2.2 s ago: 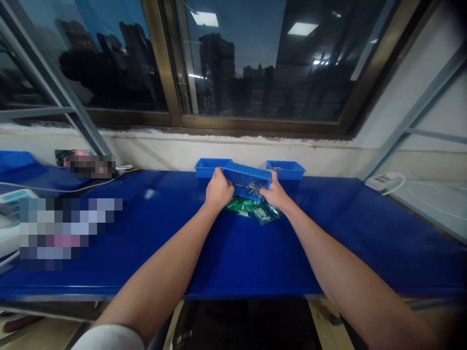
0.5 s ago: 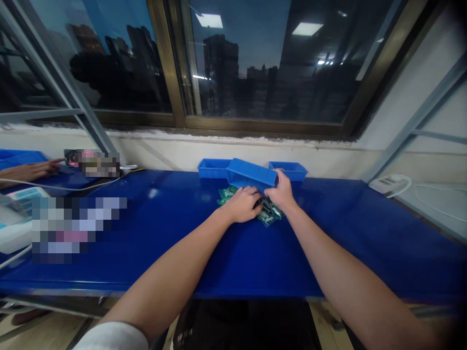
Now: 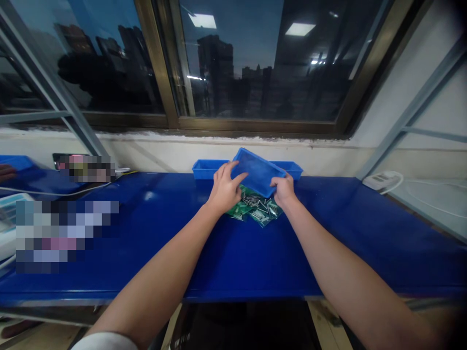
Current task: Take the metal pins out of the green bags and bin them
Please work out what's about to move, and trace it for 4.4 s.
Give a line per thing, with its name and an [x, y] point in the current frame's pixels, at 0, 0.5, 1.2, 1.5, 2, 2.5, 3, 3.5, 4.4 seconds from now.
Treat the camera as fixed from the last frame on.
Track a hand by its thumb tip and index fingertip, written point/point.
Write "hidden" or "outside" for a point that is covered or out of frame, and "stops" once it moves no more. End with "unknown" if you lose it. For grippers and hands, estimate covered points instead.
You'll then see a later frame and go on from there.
blue plastic bin: [257, 172] [242, 165] [253, 168] [251, 170] [246, 167] stops
pile of green bags and metal pins: [252, 206] [252, 206] [252, 206] [251, 207] [253, 208] [252, 205] [252, 205] [252, 205] [239, 199]
left hand: [238, 186]/[247, 175] [234, 181]/[231, 178] [247, 195]/[241, 188] [251, 200]/[247, 191] [251, 200]/[246, 191] [237, 180]/[232, 178] [234, 184]/[229, 176] [233, 178]/[230, 182] [285, 224]/[280, 210]
right hand: [271, 181]/[275, 177] [254, 183]/[264, 161] [265, 179]/[264, 175] [262, 180]/[262, 174] [259, 183]/[262, 167] [271, 183]/[272, 182] [278, 183]/[287, 166] [278, 185]/[283, 170] [275, 180]/[281, 177]

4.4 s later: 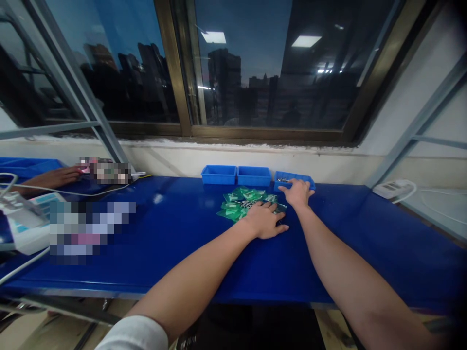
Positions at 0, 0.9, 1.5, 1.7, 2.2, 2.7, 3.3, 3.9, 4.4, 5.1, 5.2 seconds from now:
blue plastic bin: [294, 183] [258, 177] [252, 182] [257, 186] [258, 189] [261, 183] [256, 184] [258, 179] [251, 183] [248, 184] [246, 183]
pile of green bags and metal pins: [246, 203] [250, 212] stops
left hand: [291, 229]/[286, 216] [246, 173]/[243, 177] [235, 172]/[230, 169] [241, 172]/[236, 168] [241, 170]/[242, 169] [243, 179]/[240, 174] [237, 189]/[238, 189] [236, 190]/[238, 192] [240, 190]/[238, 188] [231, 184]/[232, 184] [227, 182]/[230, 180]
right hand: [281, 185]/[288, 183] [250, 190]/[254, 187] [273, 170]/[265, 174] [271, 172]/[263, 176] unknown

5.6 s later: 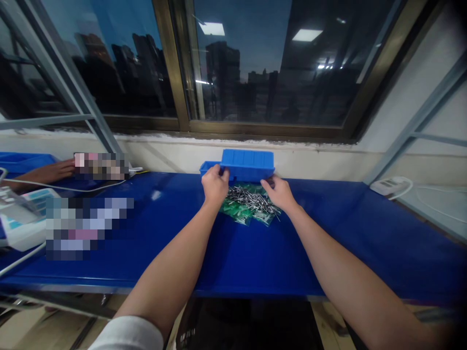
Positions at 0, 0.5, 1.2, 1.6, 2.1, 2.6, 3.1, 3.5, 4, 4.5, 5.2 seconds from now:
blue plastic bin: [247, 163] [274, 162] [293, 178] [298, 174] [293, 173] [288, 172] stops
left hand: [226, 168]/[225, 174] [250, 174]/[246, 170] [238, 183]/[237, 181] [224, 179]/[218, 170] [225, 179]/[219, 168] [228, 182]/[221, 170] [235, 183]/[231, 173] [249, 194]/[247, 188] [252, 204]/[250, 189] [245, 212]/[248, 190] [242, 191]/[245, 186]
right hand: [263, 180]/[264, 179] [285, 176]/[282, 183] [306, 177]/[302, 183] [298, 178]/[312, 172] unknown

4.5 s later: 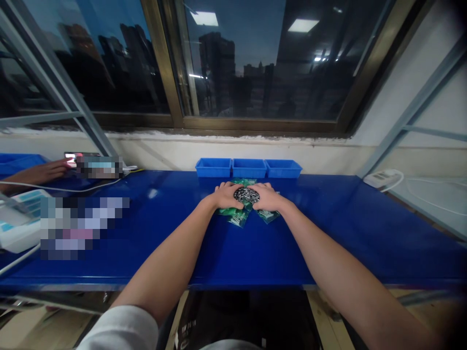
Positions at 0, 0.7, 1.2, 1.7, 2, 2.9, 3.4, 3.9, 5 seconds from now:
pile of green bags and metal pins: [247, 200] [247, 199] [246, 200] [248, 200] [246, 196] [247, 195] [246, 194] [246, 196] [245, 191]
left hand: [241, 208]/[243, 186] [238, 188]/[241, 182] [240, 185]/[246, 182] [245, 214]/[246, 189] [247, 215]/[244, 183] [241, 188]/[243, 177] [241, 180]/[240, 181] [238, 184]/[236, 185] [244, 206]/[243, 178]
right hand: [254, 207]/[246, 187] [260, 189]/[255, 182] [257, 193]/[247, 183] [255, 216]/[250, 181] [249, 210]/[247, 179] [251, 184]/[251, 178] [255, 179]/[255, 184] [251, 183]/[254, 181] [247, 204]/[249, 174]

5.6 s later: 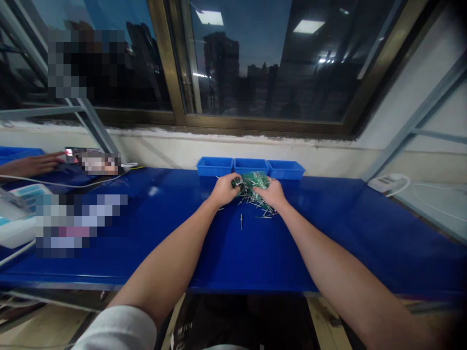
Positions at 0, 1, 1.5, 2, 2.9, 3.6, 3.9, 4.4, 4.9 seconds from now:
left hand: [237, 188]/[243, 181] [225, 180]/[220, 180] [227, 166]/[222, 168] [228, 223]/[226, 200] [232, 180]/[232, 179] [253, 182]/[252, 182] [249, 182]/[251, 182] [247, 182]/[248, 179] [224, 180]/[223, 178]
right hand: [255, 188]/[255, 181] [264, 178]/[264, 180] [290, 164]/[281, 173] [269, 172]/[267, 176] [264, 184]/[263, 181] [255, 174]/[258, 180] [254, 177]/[257, 176] [255, 182]/[255, 181] [266, 182]/[262, 173]

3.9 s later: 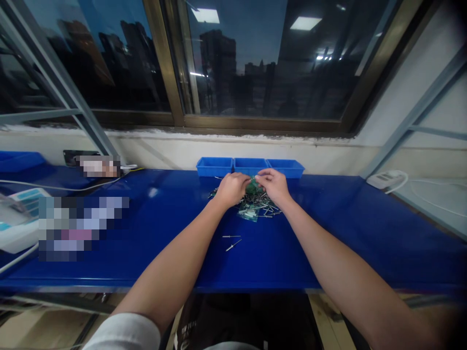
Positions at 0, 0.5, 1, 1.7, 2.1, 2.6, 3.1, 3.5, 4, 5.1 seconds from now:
left hand: [250, 182]/[251, 182] [248, 182]/[248, 179] [224, 181]/[223, 178] [244, 182]/[246, 182] [237, 180]/[239, 178] [236, 183]/[238, 182] [237, 179]/[238, 178] [242, 183]/[240, 182] [239, 246]/[239, 235] [229, 245]/[230, 249]
right hand: [255, 177]/[257, 176] [256, 181]/[256, 180] [266, 181]/[262, 173] [256, 184]/[255, 181] [269, 174]/[270, 167] [276, 173]/[284, 163] [275, 175]/[281, 164] [267, 180]/[267, 171] stops

